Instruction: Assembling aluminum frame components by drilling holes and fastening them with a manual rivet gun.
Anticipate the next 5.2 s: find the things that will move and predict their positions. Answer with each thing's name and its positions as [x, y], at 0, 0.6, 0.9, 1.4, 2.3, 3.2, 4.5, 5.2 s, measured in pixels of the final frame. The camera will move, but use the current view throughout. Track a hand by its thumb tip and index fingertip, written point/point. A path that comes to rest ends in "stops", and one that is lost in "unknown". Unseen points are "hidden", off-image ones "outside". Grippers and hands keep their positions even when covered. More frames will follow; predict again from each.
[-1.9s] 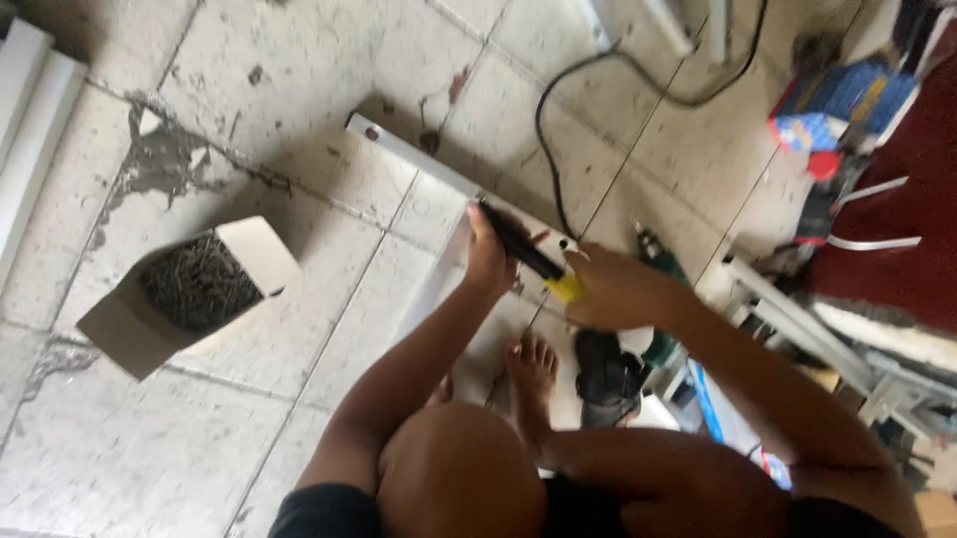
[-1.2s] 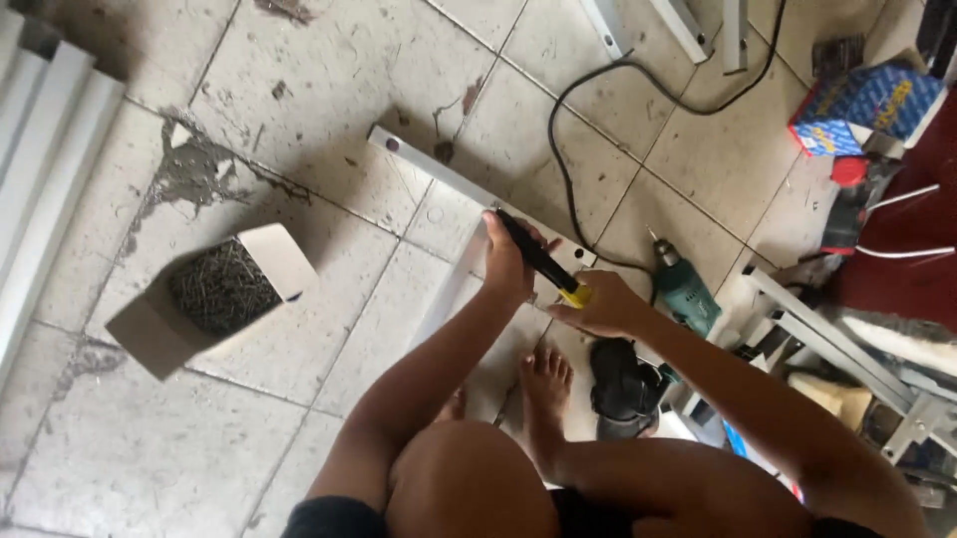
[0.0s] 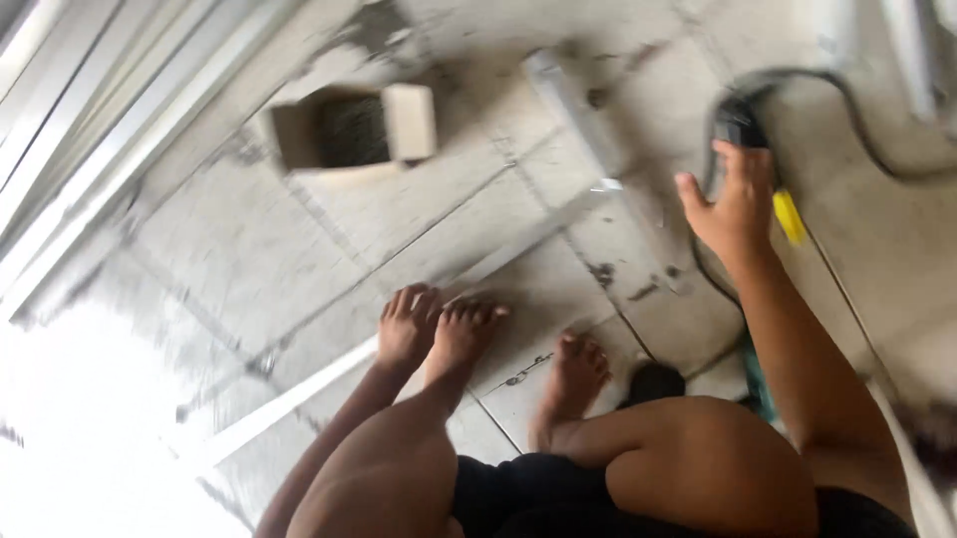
rivet gun with yellow grips: [752, 161] hidden hidden hidden hidden [803, 209] stops
T-shaped aluminum frame: [516, 247] [255, 396] outside outside hidden hidden hidden hidden
long aluminum tube: hidden hidden hidden hidden hidden hidden outside [347, 321]
short aluminum crossbar with holes: hidden hidden hidden hidden hidden hidden [806, 103] [649, 94]
left hand: [440, 308]/[435, 290] outside outside outside [494, 484]/[471, 434] [150, 27]/outside outside [443, 301]/[446, 274]
right hand: [693, 179]/[719, 146] [311, 445]/[290, 439] outside [478, 377]/[494, 379] [442, 301]/[451, 285] [909, 57]/[920, 45] [767, 204]/[753, 177] [721, 71]/[691, 62]

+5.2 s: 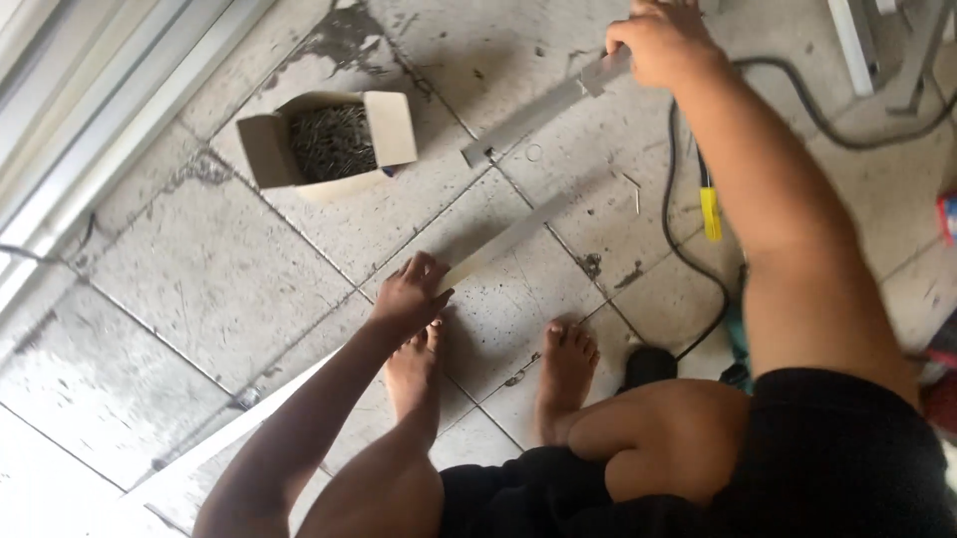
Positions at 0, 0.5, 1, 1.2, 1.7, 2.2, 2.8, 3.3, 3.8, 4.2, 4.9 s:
long aluminum tube: [366, 321] [388, 353] [394, 331] [379, 360] [429, 321] [462, 318] [493, 298] stops
short aluminum crossbar with holes: [591, 82] [590, 63] [712, 121] [583, 119] [575, 175] [563, 191] [578, 212] stops
green electric drill: [737, 336] [737, 336] [737, 336] [737, 336] [737, 336] [737, 336] [737, 336] [737, 336] [783, 366] [951, 338] [698, 229]
left hand: [448, 290]/[447, 266] [465, 294]/[465, 260] [509, 288]/[509, 239] [502, 268]/[492, 241] [516, 259]/[501, 248] [505, 270]/[505, 246] [541, 266]/[581, 193] [560, 239]/[584, 210] [559, 243]/[587, 213] [565, 243]/[596, 213] [570, 255]/[593, 222]
right hand: [645, 54]/[619, 51] [574, 61]/[600, 16] [552, 73]/[561, 66] [602, 160]/[610, 148] [589, 213]/[599, 205] [583, 225]/[589, 203] [596, 253]/[604, 221] [742, 394]/[750, 406] [751, 412]/[728, 398] [824, 436]/[885, 389] [660, 360]/[669, 293]

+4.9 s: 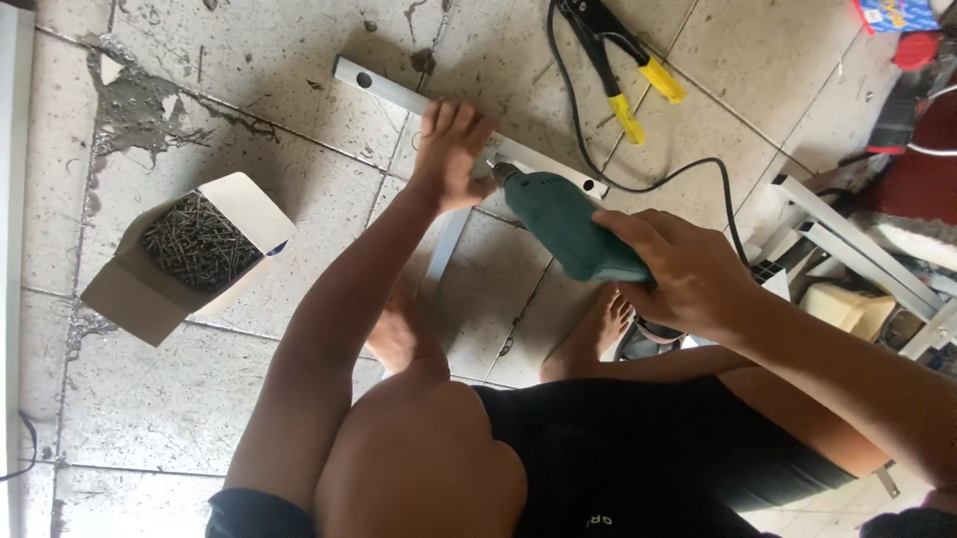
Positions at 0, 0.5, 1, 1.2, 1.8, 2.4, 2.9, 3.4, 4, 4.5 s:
short aluminum crossbar with holes: [471, 130] [469, 129] [467, 129] [466, 125] [461, 123] [456, 123] [455, 126] [459, 125] [465, 127] [481, 151]
green electric drill: [568, 227] [564, 208] [553, 205] [555, 201] [509, 205] [501, 206] [496, 208] [513, 222] [538, 232] [754, 252]
left hand: [491, 176]/[495, 128] [488, 178]/[492, 127] [485, 177]/[492, 127] [486, 176]/[492, 128] [493, 171]/[487, 129] [496, 168]/[485, 134] [493, 170]/[486, 138] [498, 168]/[486, 134] [487, 171]/[486, 131] [492, 188]/[485, 110]
right hand: [620, 282]/[599, 212] [624, 280]/[600, 213] [620, 275]/[595, 212] [620, 277]/[595, 210] [564, 318]/[520, 241] [563, 300]/[510, 241] [552, 290]/[503, 243] [554, 312]/[508, 245] [585, 258]/[512, 230] [744, 287]/[757, 227]

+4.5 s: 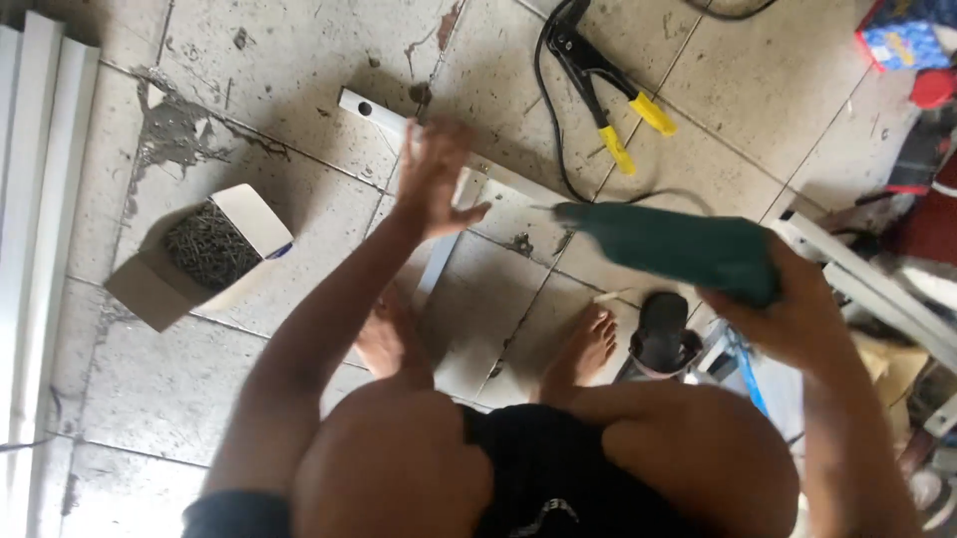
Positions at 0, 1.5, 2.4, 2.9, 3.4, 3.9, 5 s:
rivet gun with yellow grips: [601, 82] [595, 12] [589, 171] [584, 167] [580, 166] [576, 177] [529, 158]
short aluminum crossbar with holes: [461, 157] [401, 116] [401, 116] [401, 116] [401, 116] [401, 116] [462, 107]
green electric drill: [680, 250] [722, 207] stops
left hand: [482, 201]/[477, 129] [180, 213]/[165, 201] [447, 149]/[443, 145] [443, 150]/[438, 147] [441, 148]/[437, 147] [469, 164]/[470, 163] [488, 158]/[491, 100]
right hand: [706, 306]/[721, 249] [596, 43]/[601, 21] [582, 185]/[620, 206] [583, 180]/[612, 208] [580, 183]/[606, 210] [563, 215]/[561, 174] [534, 177]/[539, 143]

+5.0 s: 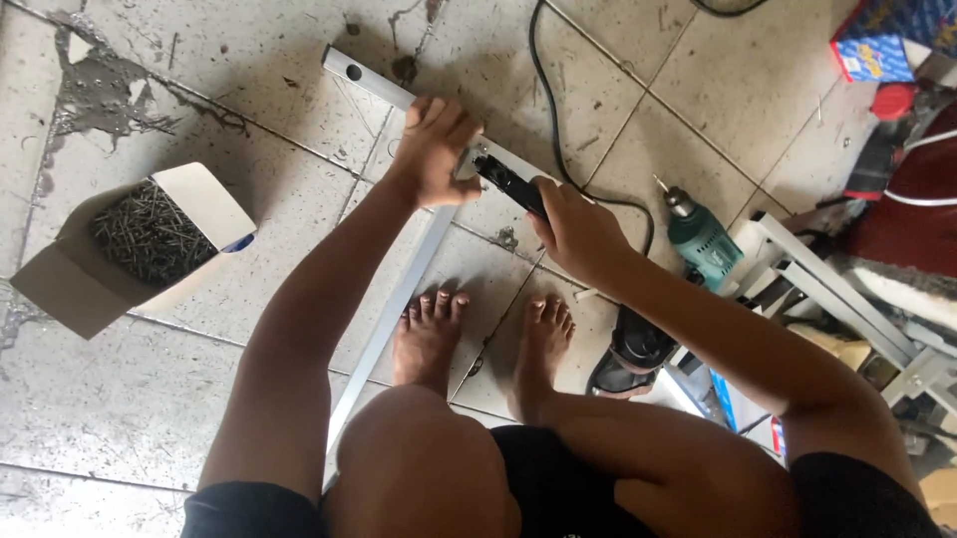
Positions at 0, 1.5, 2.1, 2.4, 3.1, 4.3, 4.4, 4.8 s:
rivet gun with yellow grips: [531, 199] [527, 196] [531, 196] [532, 203] [534, 222] [528, 200] [528, 188] [579, 201]
left hand: [476, 185]/[484, 124] [486, 181]/[482, 136] [483, 187]/[481, 127] [513, 183]/[525, 186] [466, 165]/[524, 185] [464, 144]/[517, 159] [467, 145]/[520, 162] [582, 149]/[570, 159]
right hand: [532, 217]/[540, 182] [539, 207]/[532, 182] [533, 212]/[537, 182] [530, 221]/[534, 189] [565, 286]/[578, 257] [554, 263]/[574, 242] [547, 255]/[567, 240] [615, 268]/[622, 244]

